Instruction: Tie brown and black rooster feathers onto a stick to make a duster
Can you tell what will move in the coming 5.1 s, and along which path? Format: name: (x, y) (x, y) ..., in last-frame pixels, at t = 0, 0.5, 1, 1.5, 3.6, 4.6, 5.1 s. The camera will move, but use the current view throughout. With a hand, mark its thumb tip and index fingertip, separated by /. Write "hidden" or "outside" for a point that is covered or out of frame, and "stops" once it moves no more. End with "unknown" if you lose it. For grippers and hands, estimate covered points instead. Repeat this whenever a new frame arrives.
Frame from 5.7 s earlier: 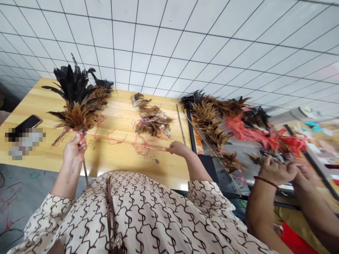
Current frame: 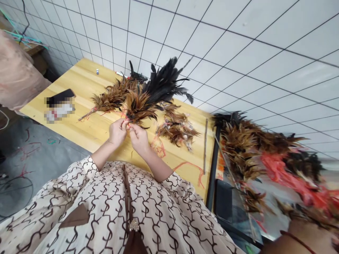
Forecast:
black and brown feather duster: (147, 97) (159, 104) (162, 114) (159, 116) (155, 110) (149, 110) (147, 106)
left hand: (126, 121)/(126, 127) (132, 127)/(132, 129) (133, 129)/(132, 131) (131, 127)/(129, 130) (133, 127)/(129, 129) (130, 128)/(126, 132) (129, 125)/(124, 131)
right hand: (129, 129)/(123, 129) (133, 126)/(129, 129) (135, 129)/(131, 132) (134, 141)/(131, 138) (130, 124)/(130, 131) (128, 126)/(126, 133) (128, 126)/(128, 133)

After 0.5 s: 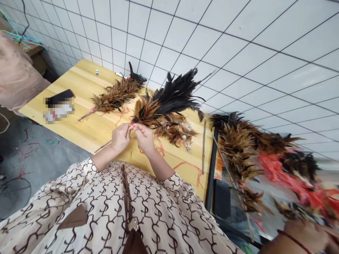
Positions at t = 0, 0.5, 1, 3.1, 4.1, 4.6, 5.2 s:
black and brown feather duster: (158, 104) (161, 115) (159, 116) (154, 110) (149, 110) (146, 107) (126, 95)
left hand: (131, 127)/(132, 129) (132, 130)/(131, 131) (130, 127)/(128, 130) (133, 127)/(128, 129) (130, 128)/(126, 133) (128, 125)/(123, 131) (117, 118)/(113, 123)
right hand: (133, 126)/(128, 129) (134, 129)/(130, 132) (133, 142)/(131, 138) (130, 125)/(129, 131) (127, 126)/(126, 134) (128, 126)/(127, 133) (169, 152)/(169, 157)

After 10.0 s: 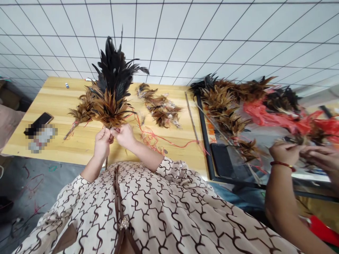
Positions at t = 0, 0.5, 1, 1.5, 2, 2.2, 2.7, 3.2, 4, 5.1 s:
black and brown feather duster: (113, 97) (106, 97) (107, 97) (114, 99) (104, 95) (103, 95) (104, 98) (124, 97) (143, 122) (140, 109)
red string: (149, 137) (152, 136) (151, 137) (148, 138) (150, 134) (149, 134) (148, 138) (150, 139) (149, 149) (146, 143)
left hand: (110, 127)/(109, 137) (106, 122)/(102, 133) (107, 122)/(103, 133) (110, 128)/(109, 136) (104, 123)/(107, 131) (104, 123)/(104, 132) (105, 124)/(101, 136) (116, 128)/(116, 132) (121, 136)/(123, 135) (109, 134)/(108, 133)
right hand: (111, 130)/(112, 136) (122, 121)/(119, 117) (107, 129)/(108, 129) (107, 127)/(112, 128) unknown

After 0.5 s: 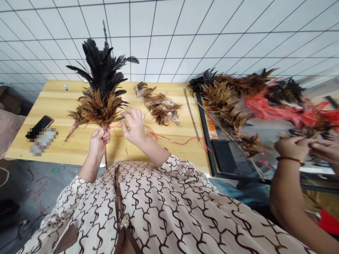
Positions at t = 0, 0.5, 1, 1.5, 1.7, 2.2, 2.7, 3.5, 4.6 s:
black and brown feather duster: (103, 97) (104, 98) (112, 100) (101, 96) (101, 96) (102, 99) (121, 97) (143, 121) (138, 108)
red string: (151, 135) (150, 136) (148, 137) (149, 133) (148, 133) (148, 137) (150, 138) (149, 148) (145, 141)
left hand: (105, 123)/(102, 134) (106, 123)/(103, 134) (109, 129)/(109, 137) (103, 124)/(107, 131) (103, 124)/(104, 133) (104, 124)/(100, 137) (115, 128)/(116, 132) (121, 136)/(123, 135) (108, 135)/(108, 133)
right hand: (120, 121)/(117, 117) (106, 129)/(108, 129) (107, 128)/(111, 129) unknown

